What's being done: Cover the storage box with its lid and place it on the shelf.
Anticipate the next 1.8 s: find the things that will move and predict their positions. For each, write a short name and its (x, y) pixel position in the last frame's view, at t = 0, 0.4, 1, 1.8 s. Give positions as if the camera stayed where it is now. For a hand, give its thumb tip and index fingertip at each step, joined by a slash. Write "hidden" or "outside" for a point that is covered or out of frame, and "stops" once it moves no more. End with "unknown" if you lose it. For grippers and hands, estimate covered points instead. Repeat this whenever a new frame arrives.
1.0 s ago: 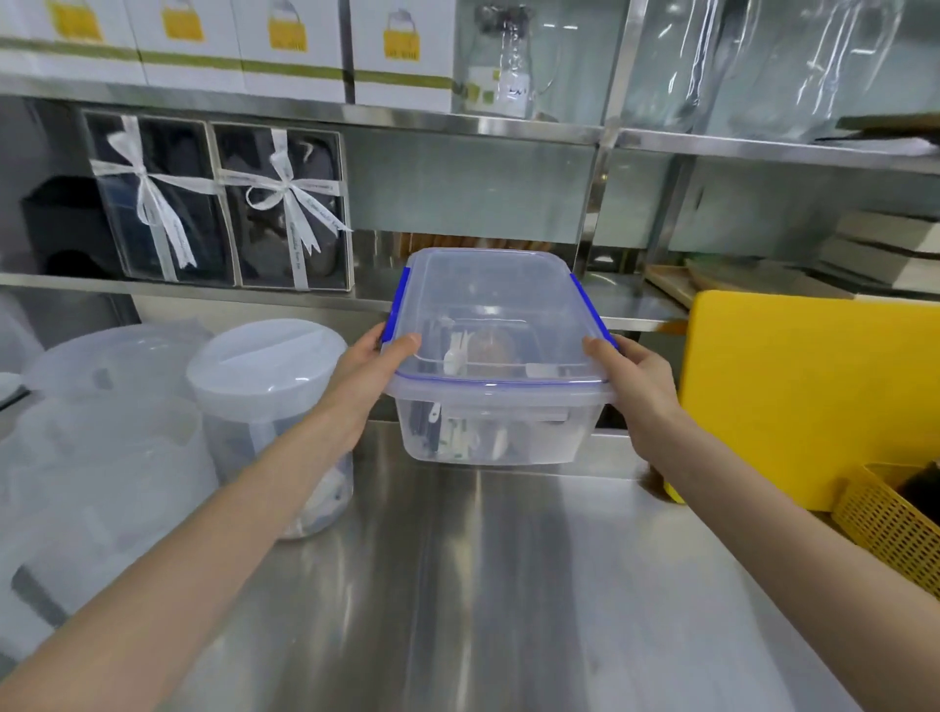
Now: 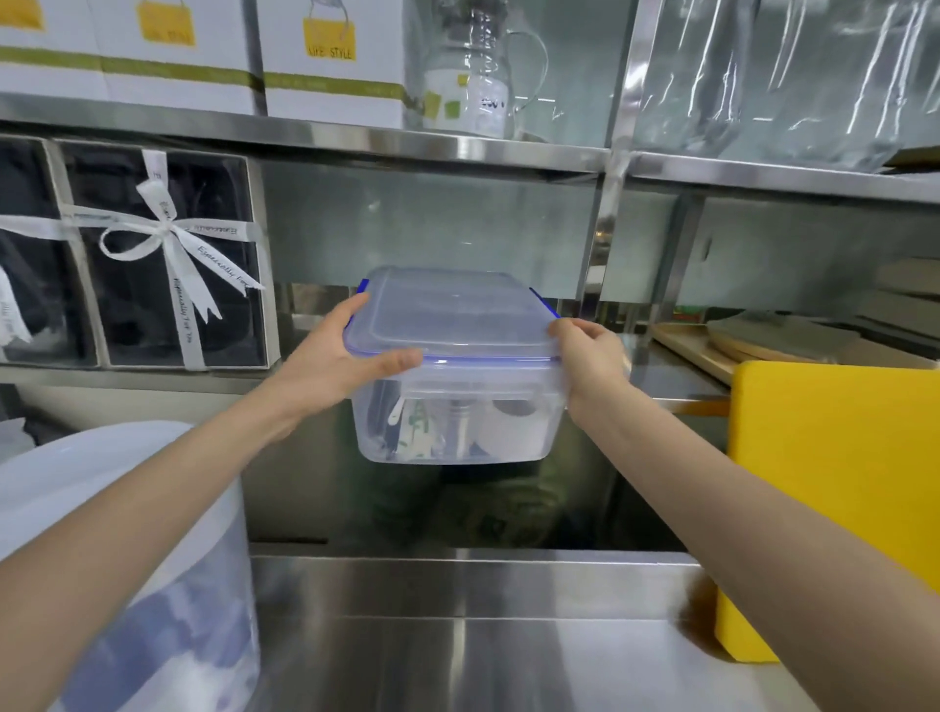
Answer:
clear plastic storage box with blue-clipped lid: (457, 370) (451, 346) (450, 336) (452, 332)
left hand: (432, 363)/(403, 304) (416, 328)/(395, 291) (412, 295)/(380, 271) (408, 280)/(384, 269)
right hand: (552, 329)/(555, 324) (535, 303)/(537, 307) (525, 288)/(529, 293) (526, 286)/(521, 297)

